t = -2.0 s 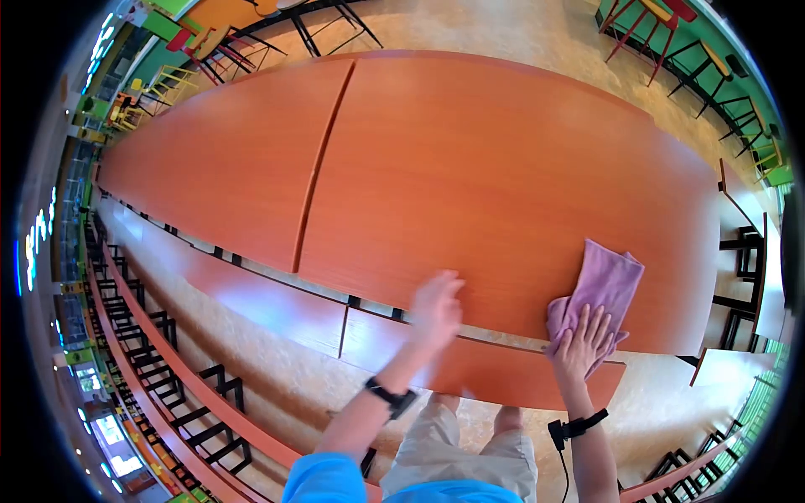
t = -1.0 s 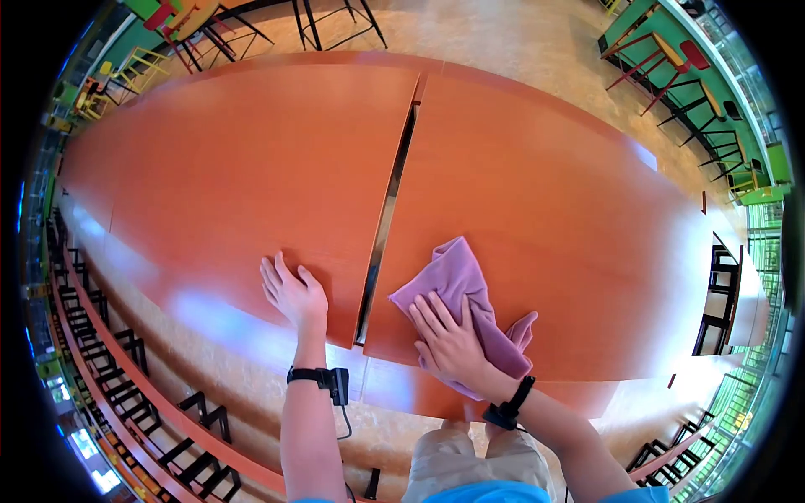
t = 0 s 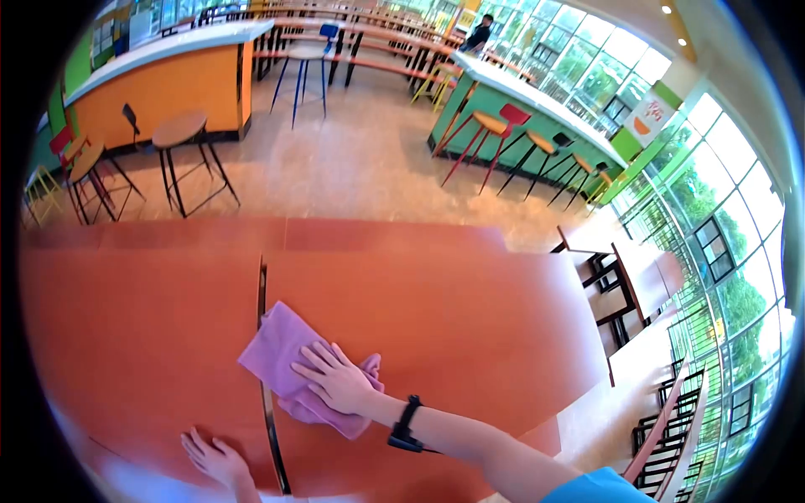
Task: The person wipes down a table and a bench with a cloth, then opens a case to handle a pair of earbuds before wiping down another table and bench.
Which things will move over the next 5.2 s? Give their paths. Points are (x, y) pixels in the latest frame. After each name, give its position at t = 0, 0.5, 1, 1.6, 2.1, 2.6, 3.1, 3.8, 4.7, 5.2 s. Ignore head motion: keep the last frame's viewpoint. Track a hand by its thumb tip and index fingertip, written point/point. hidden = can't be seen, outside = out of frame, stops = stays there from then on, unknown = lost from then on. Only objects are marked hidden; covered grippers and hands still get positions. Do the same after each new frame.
purple cloth: (306, 367) (546, 362) (550, 382) (533, 304) (353, 316) (311, 425) (482, 422) (563, 489) (569, 501) (536, 442)
left hand: (209, 441)/(189, 430) (203, 437)/(183, 426) (259, 429)/(231, 427) (337, 419)/(307, 411) (342, 417)/(308, 411) (310, 494)/(301, 484) outside (572, 492)/(560, 480) outside/(562, 494) outside
right hand: (314, 387)/(301, 364) (543, 375)/(546, 358) (551, 392)/(554, 375) (532, 289)/(537, 276) (353, 307)/(348, 285) (313, 444)/(300, 420) (492, 430)/(490, 424) (561, 495)/(561, 485) (575, 485)/(575, 478) (549, 435)/(550, 429)

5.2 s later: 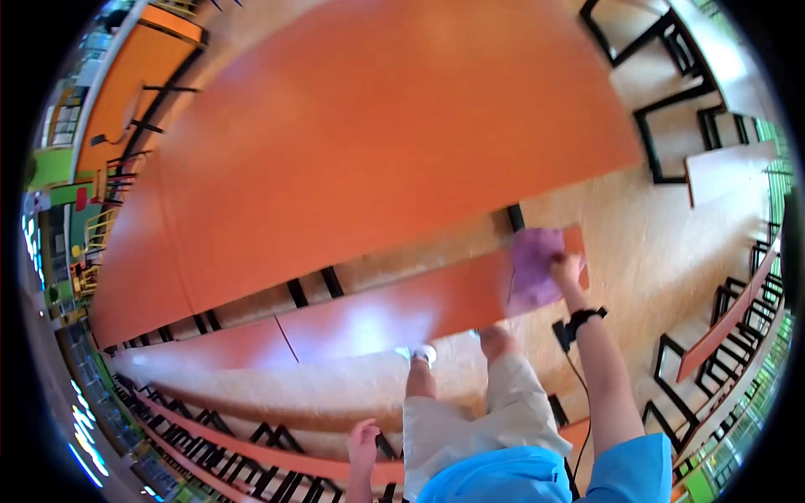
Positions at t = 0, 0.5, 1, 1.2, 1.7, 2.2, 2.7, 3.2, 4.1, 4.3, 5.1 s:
purple cloth: (536, 267) (541, 257) (340, 324) (360, 328) (549, 276) (524, 391) (597, 399) (699, 347) (740, 121) (734, 89) (725, 85)
left hand: (373, 429)/(373, 421) (378, 425)/(379, 420) (355, 429)/(357, 426) (348, 432)/(350, 427) (391, 399)/(394, 393) (499, 391)/(504, 368) (604, 418)/(621, 398) (712, 354)/(716, 337) (752, 108)/(746, 93) (746, 85)/(735, 70) (748, 160)/(747, 158)
right hand: (558, 260)/(561, 250) (532, 255)/(549, 244) (335, 340)/(329, 328) (359, 342)/(349, 334) (543, 281)/(548, 280) (557, 453)/(564, 429) unknown

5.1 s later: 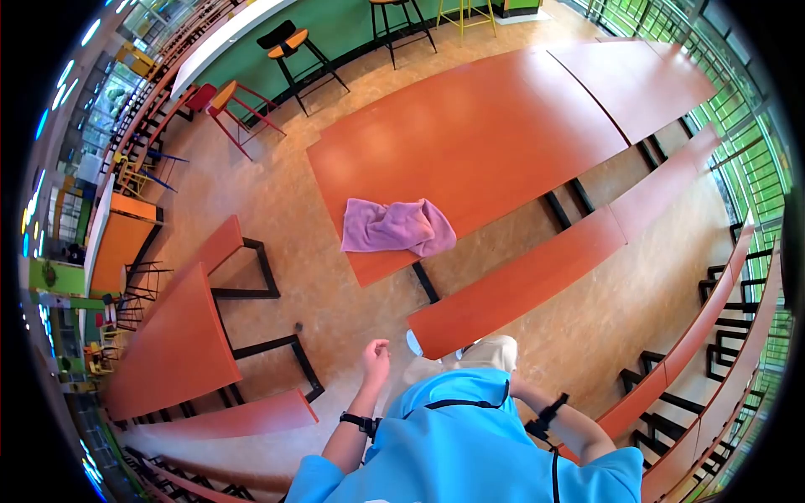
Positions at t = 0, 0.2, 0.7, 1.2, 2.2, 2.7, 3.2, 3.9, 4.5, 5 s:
white earbud case: hidden hidden hidden (471, 338) (403, 355) (399, 368) (384, 365) (372, 355) (399, 367) (403, 372)
left hand: (383, 347)/(388, 342) (391, 347)/(397, 343) (383, 339)/(390, 335) (413, 327)/(431, 324) (385, 346)/(389, 329) (378, 340)/(413, 333) (364, 348)/(401, 334) (338, 328)/(379, 324) (387, 335)/(419, 340) (396, 354)/(427, 350)
right hand: (494, 385)/(492, 379) (494, 372)/(495, 370) (488, 381)/(489, 374) (473, 358)/(460, 321) (412, 332)/(402, 344) (389, 360)/(403, 356) (386, 378)/(401, 351) outside (402, 378)/(389, 365) (405, 380)/(395, 358)

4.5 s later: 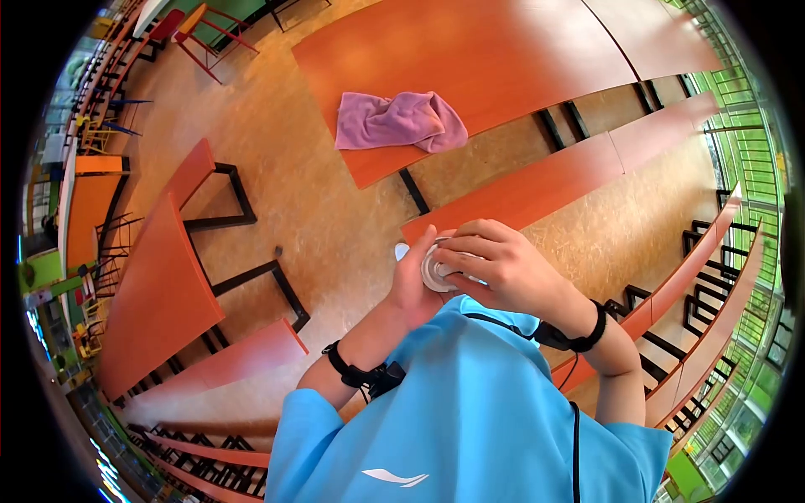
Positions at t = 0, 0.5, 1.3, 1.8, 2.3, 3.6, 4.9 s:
white earbud case: (440, 267) (449, 272) (458, 274) (455, 267) (446, 268) (449, 246) (447, 247)
white earbud: (439, 265) (441, 280) (445, 272) (437, 267) (432, 267) (438, 252) (434, 247)
left hand: (424, 226)/(463, 231) (443, 247)/(474, 243) (447, 253)/(478, 240) (434, 238)/(470, 232) (428, 237)/(464, 237) (434, 223)/(459, 212) (429, 219)/(464, 214)
right hand: (454, 277)/(442, 258) (456, 281)/(447, 250) (490, 294)/(485, 275) outside outside (460, 240)/(475, 234) (471, 229)/(488, 238)

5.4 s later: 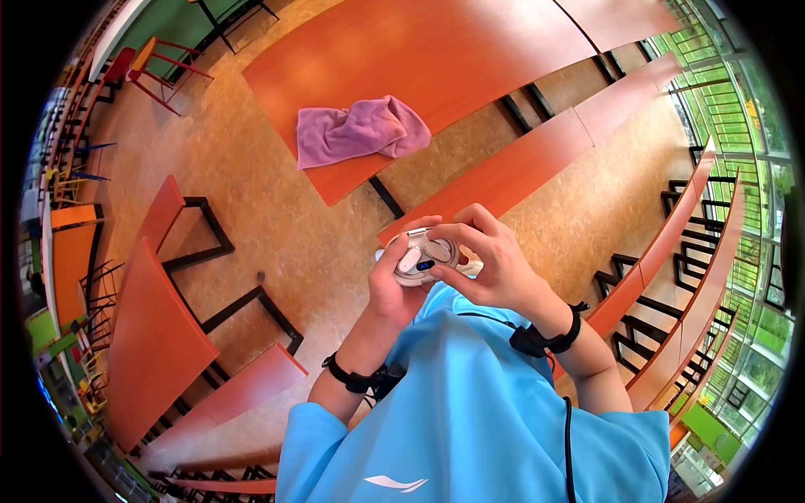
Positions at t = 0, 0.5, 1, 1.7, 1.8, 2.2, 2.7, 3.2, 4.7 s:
white earbud case: (423, 257) (419, 256) (434, 245) (348, 192) (324, 186) (291, 173) (298, 166) (326, 150) (385, 156)
white earbud: (409, 259) (408, 257) (419, 248) (334, 197) (313, 191) (282, 175) (291, 173) (317, 159) hidden
white earbud: (436, 249) (437, 251) (450, 238) (360, 186) (339, 180) (306, 167) (316, 154) (338, 132) hidden
left hand: (396, 231)/(434, 217) (395, 230)/(433, 217) (404, 221)/(444, 205) (306, 176)/(355, 158) (286, 168)/(335, 152) (262, 148)/(310, 139) (258, 155)/(305, 135) (275, 152)/(315, 116) (384, 184)/(397, 108)
right hand: (438, 270)/(434, 235) (445, 266)/(432, 241) (454, 256)/(447, 226) (371, 218)/(356, 170) (346, 209)/(330, 155) (298, 204)/(303, 137) (303, 198)/(331, 128) (317, 198)/(357, 120) (396, 187)/(392, 115)

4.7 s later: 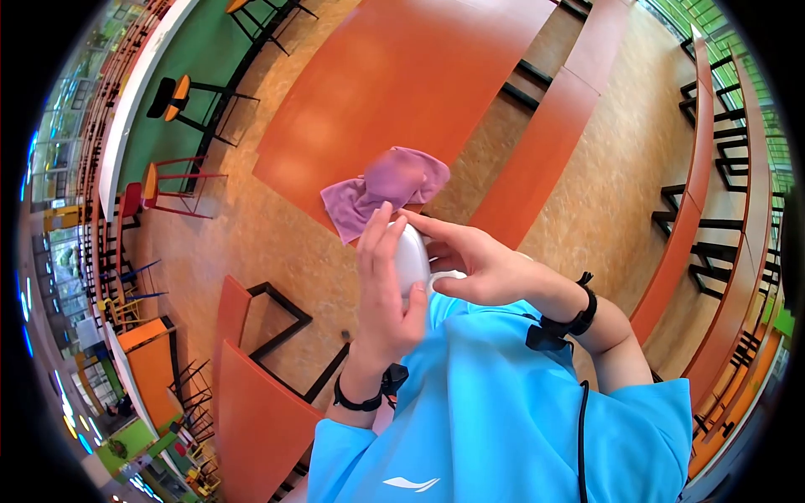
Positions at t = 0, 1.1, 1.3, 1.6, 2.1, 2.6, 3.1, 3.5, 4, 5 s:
purple cloth: (385, 187) (385, 187) (385, 187) (385, 187) (385, 187) (395, 168) (430, 85) (496, 43) (389, 32) (489, 24)
white earbud case: (407, 260) (580, 318) (589, 300) hidden hidden hidden hidden hidden hidden hidden
left hand: (417, 280)/(399, 216) (447, 267)/(448, 251) (485, 268)/(483, 252) (501, 286)/(496, 271) (451, 298)/(450, 289) (392, 177)/(368, 170) (402, 99)/(384, 92) (347, 139)/(329, 140) (353, 133)/(333, 137) (350, 132)/(330, 137)
right hand: (427, 286)/(399, 215) (567, 312)/(560, 308) (576, 294)/(571, 293) (570, 282)/(561, 278) (565, 284)/(571, 276) (564, 191)/(555, 178) (471, 76)/(464, 67) (490, 31)/(496, 13) (378, 29)/(381, 12) (485, 34)/(478, 17)

